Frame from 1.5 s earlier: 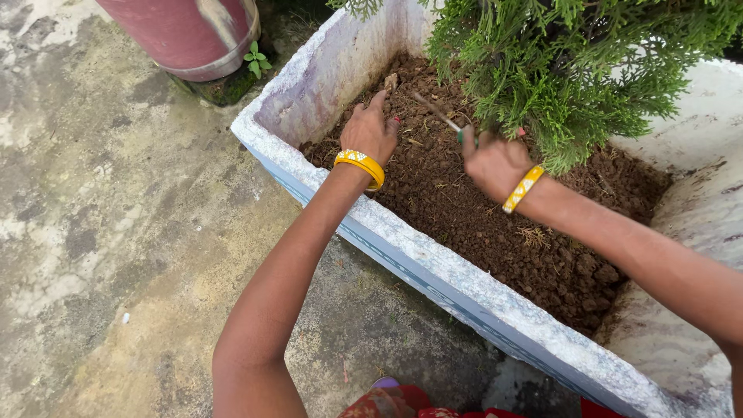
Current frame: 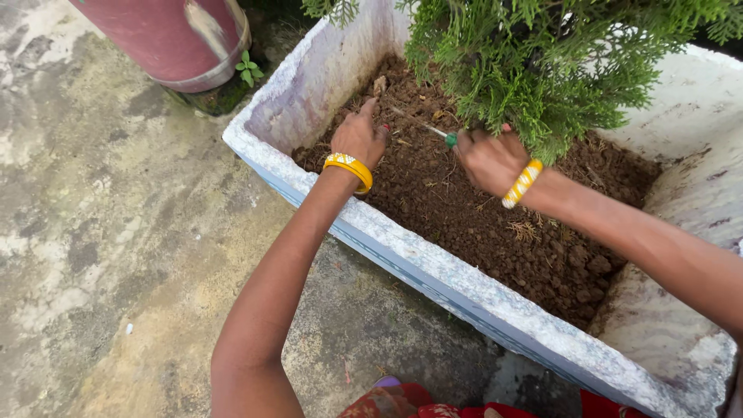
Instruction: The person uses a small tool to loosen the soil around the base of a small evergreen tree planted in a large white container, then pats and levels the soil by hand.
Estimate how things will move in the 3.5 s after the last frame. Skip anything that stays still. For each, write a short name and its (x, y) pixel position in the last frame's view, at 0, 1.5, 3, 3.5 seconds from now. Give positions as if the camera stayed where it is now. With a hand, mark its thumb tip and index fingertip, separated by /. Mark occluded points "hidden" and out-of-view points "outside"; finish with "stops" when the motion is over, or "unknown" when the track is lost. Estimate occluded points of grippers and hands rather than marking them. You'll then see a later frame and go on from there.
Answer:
small green-handled metal digging tool: (441, 135) (473, 162) (561, 187) (514, 159)
left hand: (384, 128)/(372, 98) (423, 152)/(419, 101) (439, 152)/(428, 105) (441, 161)/(433, 113)
right hand: (472, 152)/(469, 143) (507, 184)/(491, 160) (563, 204)/(558, 183) (513, 178)/(511, 182)

